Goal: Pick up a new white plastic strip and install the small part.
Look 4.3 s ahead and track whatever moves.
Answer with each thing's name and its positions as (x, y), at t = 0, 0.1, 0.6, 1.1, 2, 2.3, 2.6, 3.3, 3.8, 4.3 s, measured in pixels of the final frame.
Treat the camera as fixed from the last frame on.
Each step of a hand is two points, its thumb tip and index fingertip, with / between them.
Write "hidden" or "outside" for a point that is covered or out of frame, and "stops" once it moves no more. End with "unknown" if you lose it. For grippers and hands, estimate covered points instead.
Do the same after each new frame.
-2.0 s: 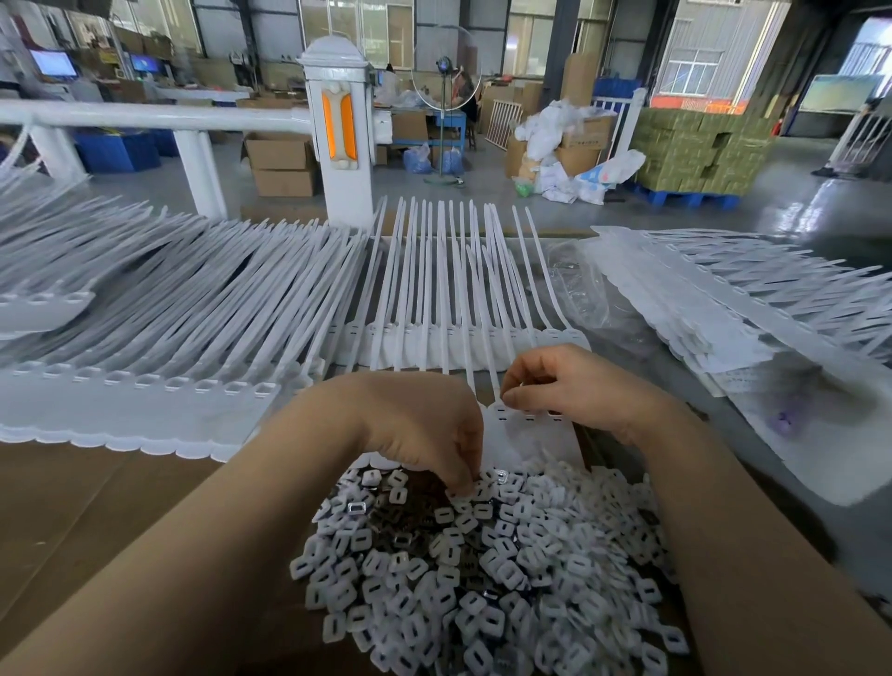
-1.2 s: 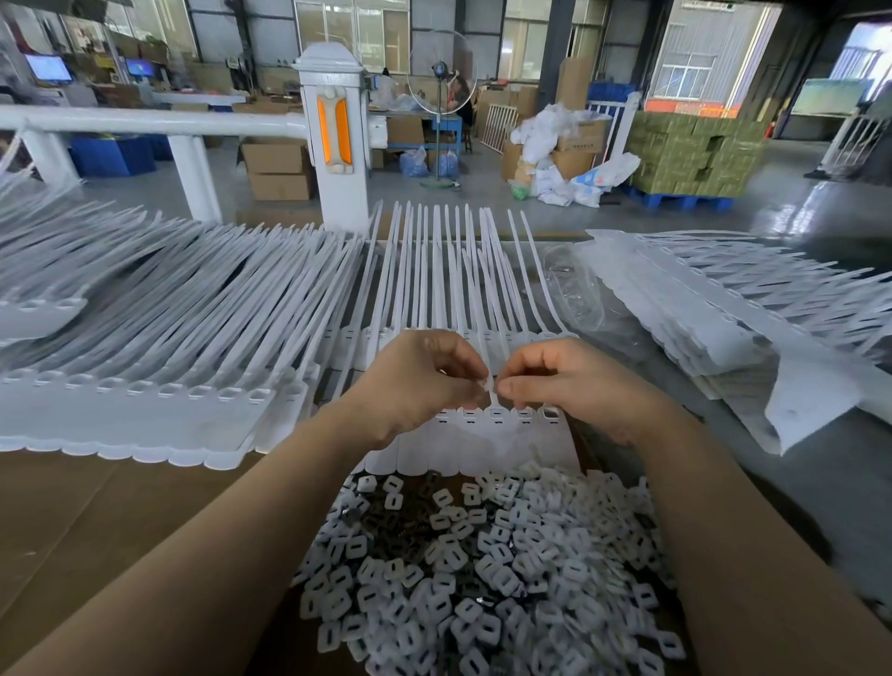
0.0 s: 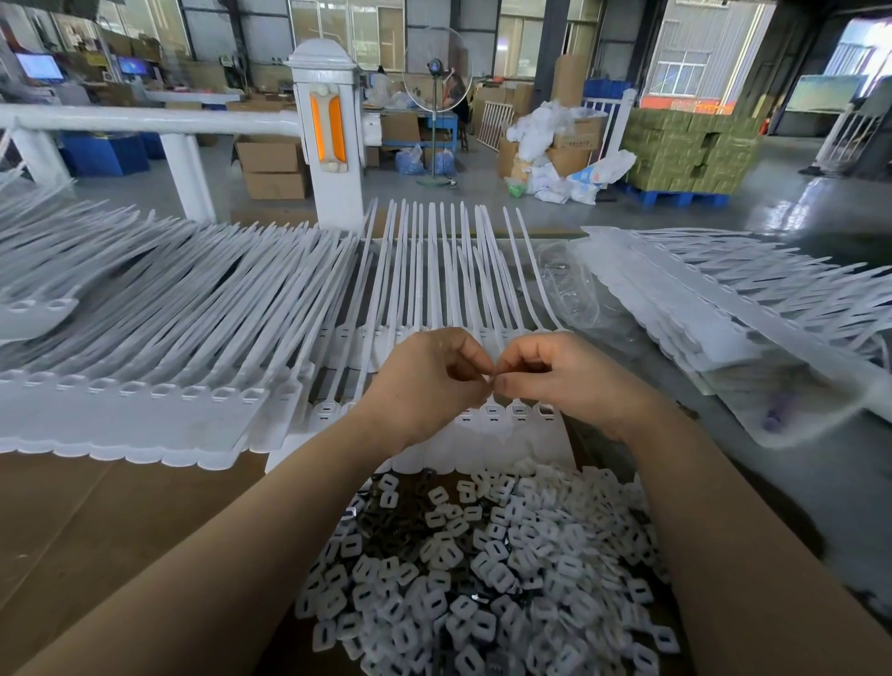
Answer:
white plastic strip of seal ties: (453, 438) (453, 438) (426, 365) (425, 365) (416, 388) (415, 388) (415, 388) (434, 388) (446, 388) (447, 376)
small metal clip: (492, 379) (491, 381) (532, 385) (544, 408) hidden hidden hidden hidden hidden hidden
left hand: (488, 390)/(490, 377) (496, 392)/(490, 376) (510, 430)/(512, 406) (510, 431)/(510, 406) (517, 430)/(560, 395) (514, 428)/(559, 398) (515, 428)/(558, 397) (536, 473)/(557, 471) (430, 424)/(447, 391) (429, 485)/(426, 390)
right hand: (491, 382)/(491, 382) (492, 381)/(494, 382) (530, 389)/(527, 383) (552, 410)/(546, 410) (557, 387)/(556, 408) (556, 384)/(555, 402) (551, 384)/(550, 406) (527, 382)/(548, 403) (537, 366)/(558, 379) (550, 348)/(566, 363)

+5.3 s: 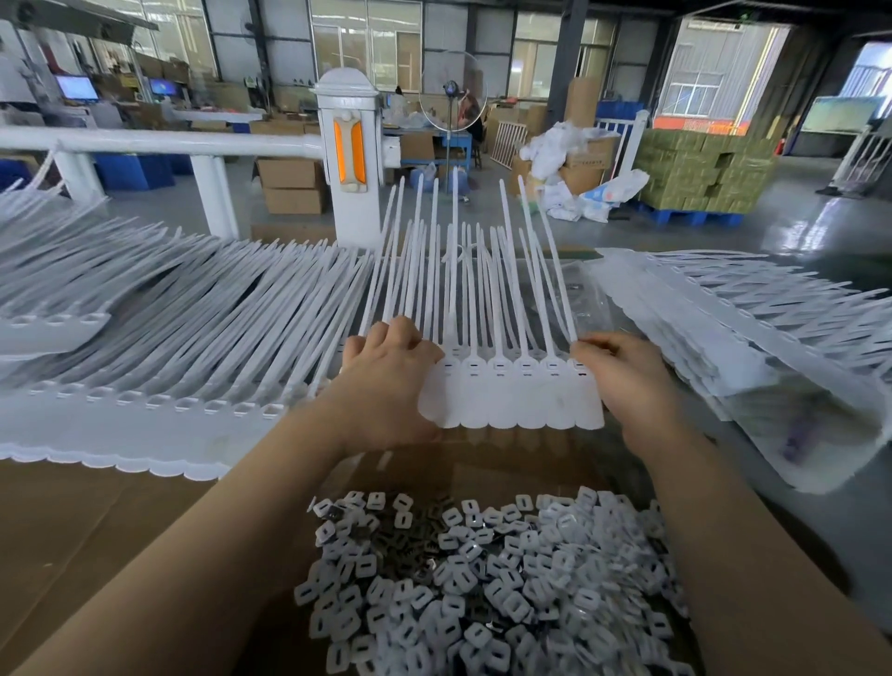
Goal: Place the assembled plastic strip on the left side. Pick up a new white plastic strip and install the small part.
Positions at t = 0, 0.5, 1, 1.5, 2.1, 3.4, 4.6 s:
white plastic strip of seal ties: (471, 360) (473, 354) (481, 357) (469, 360) (461, 348) (453, 350) (453, 350)
white plastic strip of seal ties: hidden hidden hidden hidden hidden (256, 348) (388, 382)
left hand: (451, 425)/(448, 346) (453, 432)/(449, 343) (461, 434)/(455, 350) (453, 432)/(447, 357) (450, 403)/(437, 357) (302, 397)/(277, 385) (482, 344)/(493, 347)
right hand: (572, 339)/(571, 331) (584, 337)/(582, 313) (599, 335)/(595, 317) (577, 345)/(571, 323) (490, 400)/(493, 401) (486, 400)/(468, 388) (483, 374)/(462, 355)

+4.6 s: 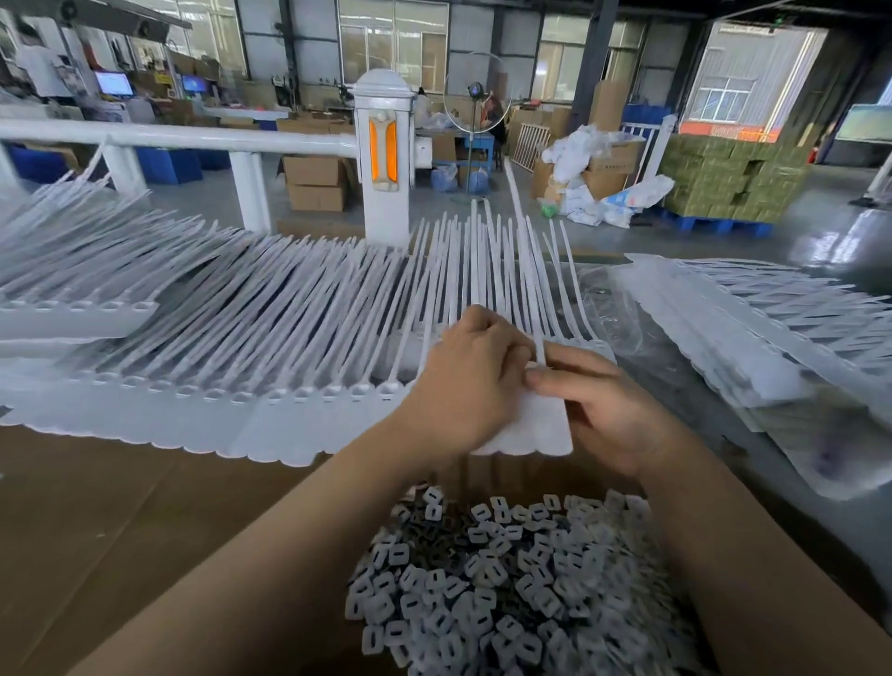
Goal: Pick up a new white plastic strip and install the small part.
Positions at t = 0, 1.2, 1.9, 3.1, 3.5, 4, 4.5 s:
white plastic strip of seal ties: (425, 376) (508, 409) (520, 398) (520, 414) stops
left hand: (520, 343)/(529, 347) (439, 470)/(457, 410) (446, 475)/(465, 421) (434, 470)/(465, 416) stops
right hand: (521, 373)/(499, 353) (559, 379)/(531, 358) (452, 484)/(432, 470) (436, 548)/(416, 521) (445, 552)/(423, 530) (437, 551)/(419, 531) (435, 546)/(430, 536)

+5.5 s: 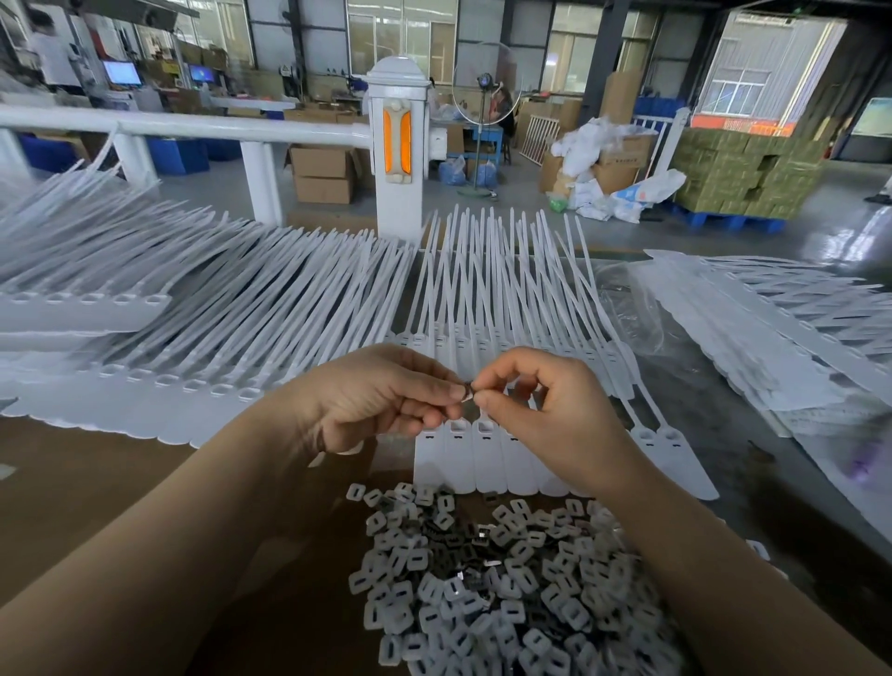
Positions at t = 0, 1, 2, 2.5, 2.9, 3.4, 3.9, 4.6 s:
white plastic strip of seal ties: (537, 439) (543, 409) stops
small metal clip: (468, 393) (436, 388) (435, 424) (430, 430) hidden hidden hidden hidden
small white plastic cap: hidden hidden hidden hidden (456, 495) (469, 431) (437, 419) (432, 429)
left hand: (465, 400)/(472, 401) (437, 380)/(438, 389) (438, 420)/(436, 415) (428, 421)/(443, 422) (451, 498)/(470, 490) (464, 438)/(465, 436) (439, 412)/(438, 418) (439, 424)/(422, 423)
right hand: (476, 393)/(473, 390) (474, 406)/(477, 420) (471, 419)/(471, 424) stops

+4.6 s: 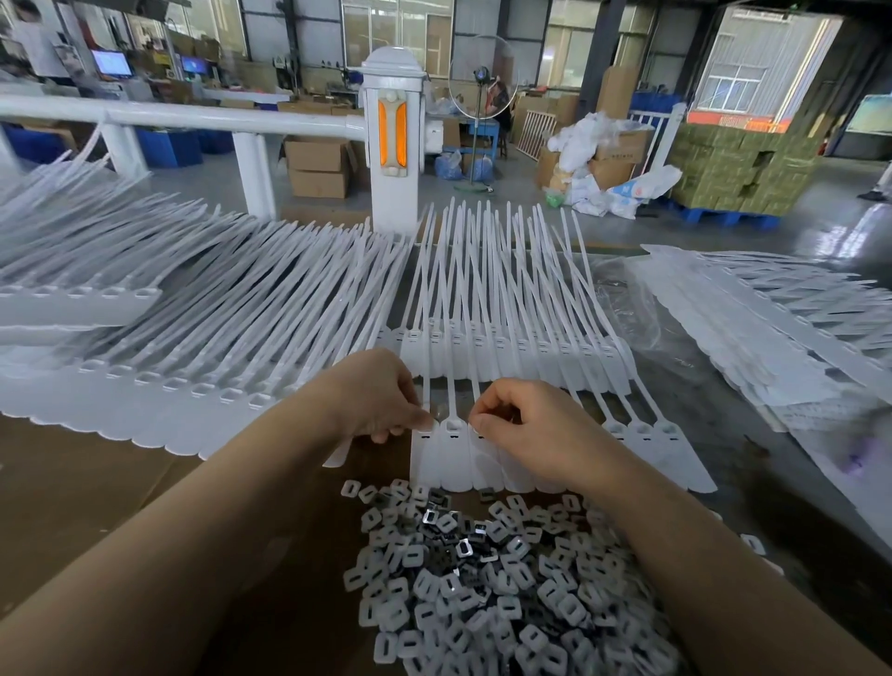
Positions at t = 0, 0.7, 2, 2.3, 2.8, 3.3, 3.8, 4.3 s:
small metal clip: hidden (438, 495) (470, 407) (467, 409) (470, 404) (468, 396) (453, 408) (456, 426)
left hand: (434, 420)/(418, 419) (427, 410)/(418, 420) (467, 405)/(466, 414) (469, 409)/(466, 417) (462, 407)/(464, 413) (459, 388)/(459, 397) (453, 397)/(445, 411) (459, 415)/(448, 420)
right hand: (469, 414)/(466, 418) (443, 496)/(426, 478) (474, 402)/(475, 392) (466, 401)/(472, 384) (474, 392)/(469, 402) (475, 386)/(470, 401) (478, 406)/(478, 414) (473, 411)/(473, 414)

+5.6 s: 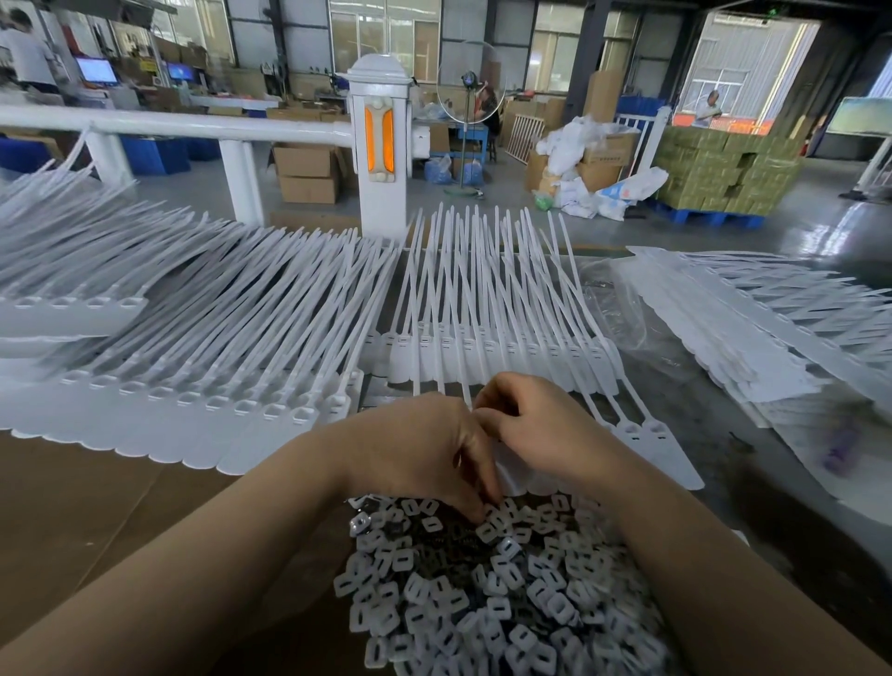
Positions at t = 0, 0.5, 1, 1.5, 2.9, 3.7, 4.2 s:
small white plastic cap: (492, 513) (488, 487) (463, 393) (465, 398) (448, 429) hidden hidden
left hand: (490, 514)/(508, 499) (487, 478)/(498, 482) (463, 392)/(460, 392) (464, 396)/(459, 402) (452, 426)/(435, 423) (481, 451)/(485, 444) (480, 497)/(485, 499)
right hand: (466, 407)/(468, 410) (469, 404)/(469, 408) (470, 382)/(465, 387) (464, 391)/(461, 401) (469, 401)/(467, 407) stops

